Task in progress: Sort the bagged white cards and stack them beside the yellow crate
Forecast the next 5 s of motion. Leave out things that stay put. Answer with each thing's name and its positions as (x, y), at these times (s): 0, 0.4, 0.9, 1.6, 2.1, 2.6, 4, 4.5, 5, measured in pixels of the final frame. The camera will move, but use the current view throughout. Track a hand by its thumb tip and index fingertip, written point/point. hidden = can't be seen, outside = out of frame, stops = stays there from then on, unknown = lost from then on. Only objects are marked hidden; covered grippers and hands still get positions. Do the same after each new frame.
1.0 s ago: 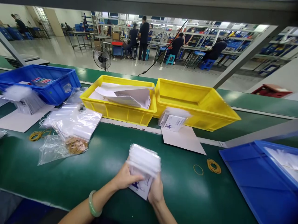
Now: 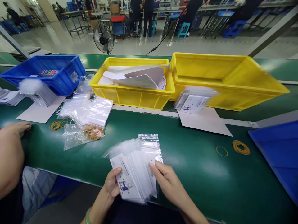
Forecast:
stack of bagged white cards: (133, 171) (127, 168) (122, 167) (124, 169) (123, 169) (123, 171) (121, 172) (120, 171) (118, 172)
left hand: (121, 169)/(126, 164) (116, 167)/(120, 160) (112, 166)/(115, 160) (111, 167)/(114, 161) (111, 167)/(114, 162) (112, 168)/(116, 163) (111, 169)/(116, 164) (111, 168)/(114, 163) (109, 169)/(113, 163)
right hand: (150, 165)/(149, 178) (159, 150)/(159, 140) (159, 148)/(157, 142) (146, 156)/(143, 166) (143, 156)/(136, 158) (141, 158)/(137, 164) (139, 158)/(135, 159) (138, 156)/(134, 156) (134, 155)/(130, 156)

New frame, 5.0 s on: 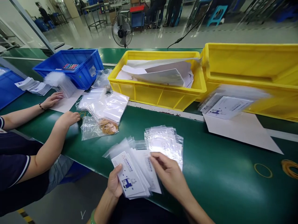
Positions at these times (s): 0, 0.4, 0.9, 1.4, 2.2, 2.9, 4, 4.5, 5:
left hand: (122, 165)/(126, 160) (123, 163)/(127, 159) (124, 164)/(129, 160) (126, 164)/(131, 160) (126, 164)/(129, 161) (124, 163)/(128, 160) (127, 160)/(131, 158) (128, 160)/(132, 158) (128, 159)/(133, 156)
right hand: (152, 156)/(146, 156) (150, 155)/(146, 151) (153, 155)/(149, 155) (147, 158)/(145, 166) (170, 146)/(169, 138) (169, 144)/(170, 138) (152, 157)/(150, 154) (151, 157)/(149, 158) (152, 158)/(150, 164)

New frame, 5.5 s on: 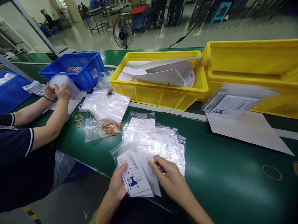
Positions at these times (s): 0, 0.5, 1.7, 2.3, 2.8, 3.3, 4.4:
stack of bagged white cards: (134, 171) (134, 170) (158, 146) (153, 144) (157, 151) (169, 164) (171, 167)
single bagged white card: hidden (133, 170) (196, 129) (234, 103) stops
left hand: (128, 160)/(133, 156) (127, 160)/(130, 153) (144, 139)/(141, 128) (141, 129)/(134, 118) (147, 136)/(137, 126) (165, 162)/(151, 146) (171, 188)/(145, 133)
right hand: (152, 158)/(152, 169) (151, 157)/(149, 167) (212, 133)/(206, 133) (222, 134)/(223, 128) (161, 157)/(180, 144) (173, 158)/(178, 152) (199, 187)/(203, 146)

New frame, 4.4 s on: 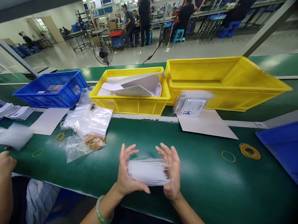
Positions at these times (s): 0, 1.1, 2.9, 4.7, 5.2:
stack of bagged white cards: (148, 172) (139, 114) stops
stack of bagged white cards: (192, 104) (192, 104) (178, 130) (133, 176) (132, 180)
left hand: (147, 192)/(123, 144) (139, 119)/(137, 113) unknown
right hand: (167, 184)/(170, 146) (143, 117)/(146, 110) (182, 136)/(179, 130) (152, 169)/(146, 164) (148, 168)/(144, 170)

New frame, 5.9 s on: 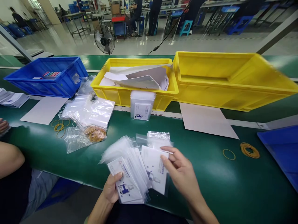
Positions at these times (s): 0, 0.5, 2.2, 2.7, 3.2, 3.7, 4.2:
stack of bagged white cards: (127, 171) (132, 174) hidden (132, 178) (129, 179) (131, 176) (132, 176)
right hand: (161, 153)/(159, 149) (147, 162)/(141, 151) (164, 143)/(157, 140) (173, 144)/(174, 135) (174, 146)/(172, 139) (176, 148)/(174, 139) (176, 147)/(175, 138)

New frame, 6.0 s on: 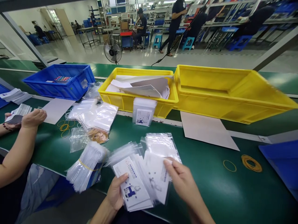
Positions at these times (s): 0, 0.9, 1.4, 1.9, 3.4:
right hand: (164, 159)/(156, 165) (155, 163)/(149, 169) (151, 164)/(147, 167) (149, 168)/(154, 182) (156, 161)/(162, 173)

